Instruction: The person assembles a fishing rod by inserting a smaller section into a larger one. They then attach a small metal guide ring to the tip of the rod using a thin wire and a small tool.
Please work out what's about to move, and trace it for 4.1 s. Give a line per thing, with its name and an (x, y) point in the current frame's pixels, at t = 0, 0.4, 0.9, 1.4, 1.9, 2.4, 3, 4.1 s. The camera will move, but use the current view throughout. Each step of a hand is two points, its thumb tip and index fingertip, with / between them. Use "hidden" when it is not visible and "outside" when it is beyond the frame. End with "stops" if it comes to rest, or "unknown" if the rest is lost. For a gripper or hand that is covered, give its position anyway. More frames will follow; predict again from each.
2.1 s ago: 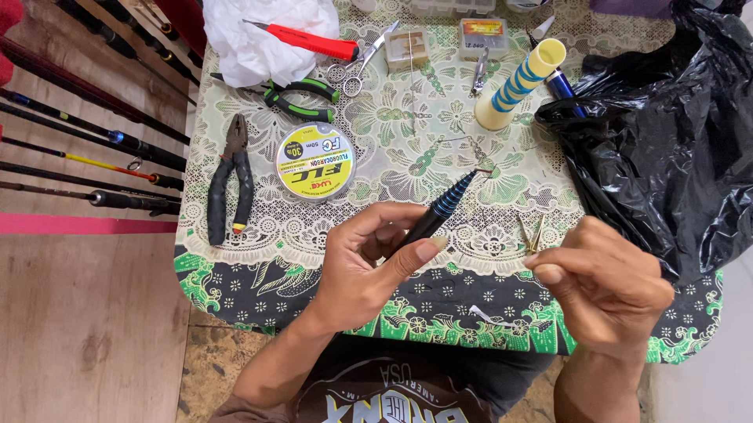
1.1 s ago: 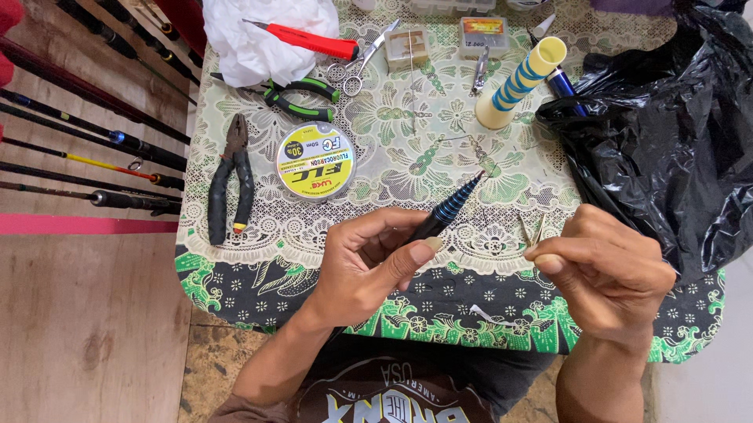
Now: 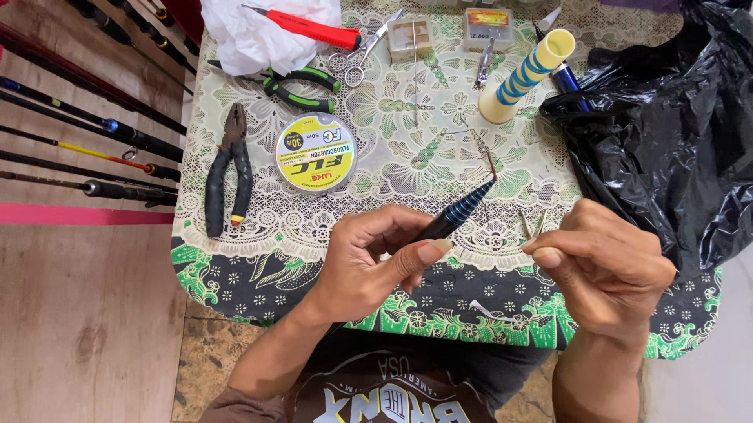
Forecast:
left hand: (437, 252)/(439, 239) (431, 250)/(442, 231) (449, 269)/(436, 234) (441, 255)/(441, 237) (435, 253)/(438, 220) (435, 246)/(435, 242) (435, 233)/(441, 237) (433, 231)/(445, 228)
right hand: (536, 250)/(531, 246) (527, 248)/(521, 242) (522, 244)/(519, 243) (521, 243)/(518, 241) (521, 237)/(517, 236) (525, 237)/(521, 238) (523, 235)/(522, 230) (528, 227)/(524, 232)

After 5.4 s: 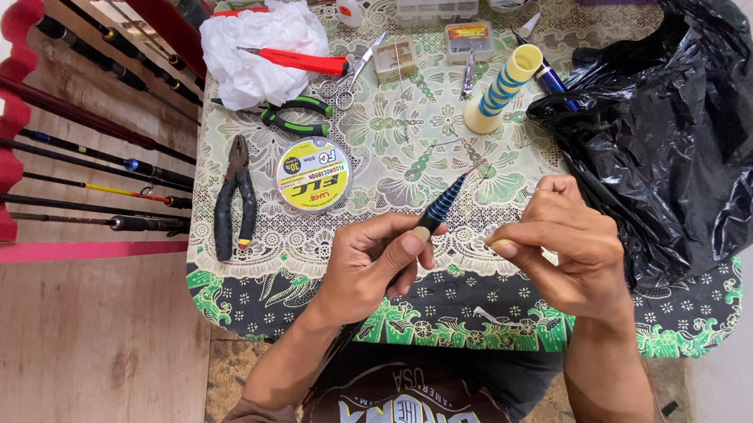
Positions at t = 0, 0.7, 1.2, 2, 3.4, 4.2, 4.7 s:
black telescopic fishing rod with blue rings: (425, 226) (427, 232) (431, 231) (436, 230) (432, 237) (438, 234) (443, 228)
left hand: (419, 237)/(441, 225) (434, 252)/(432, 243) (429, 247)/(445, 232) (427, 239)/(449, 234) (450, 262)/(437, 233) (442, 252)/(441, 241) (437, 248)/(450, 232)

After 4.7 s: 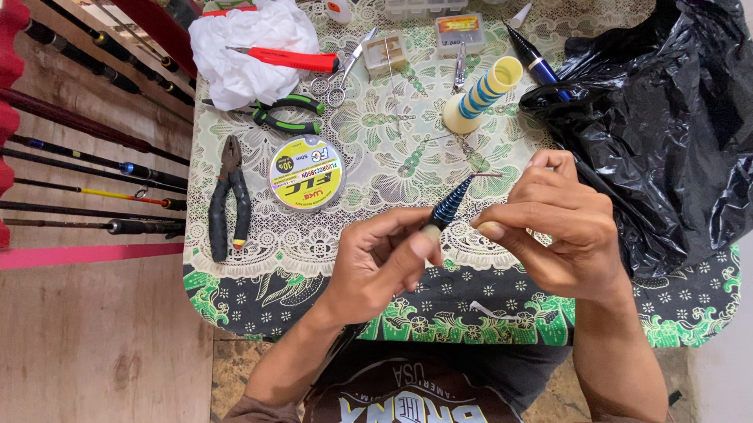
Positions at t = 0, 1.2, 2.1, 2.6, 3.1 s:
black telescopic fishing rod with blue rings: (433, 223) (402, 226) (391, 234) (406, 237) (412, 237)
cream thread spool with blue stripes: (481, 96) (481, 96) (481, 96) (481, 96) (494, 127)
left hand: (426, 243)/(440, 227) (423, 229)/(423, 260) (408, 241)/(413, 266) (427, 244)/(415, 277) (434, 241)/(423, 278)
right hand: (477, 222)/(483, 224) (501, 121)/(520, 65) (482, 107)/(525, 48) (446, 75)/outside outside

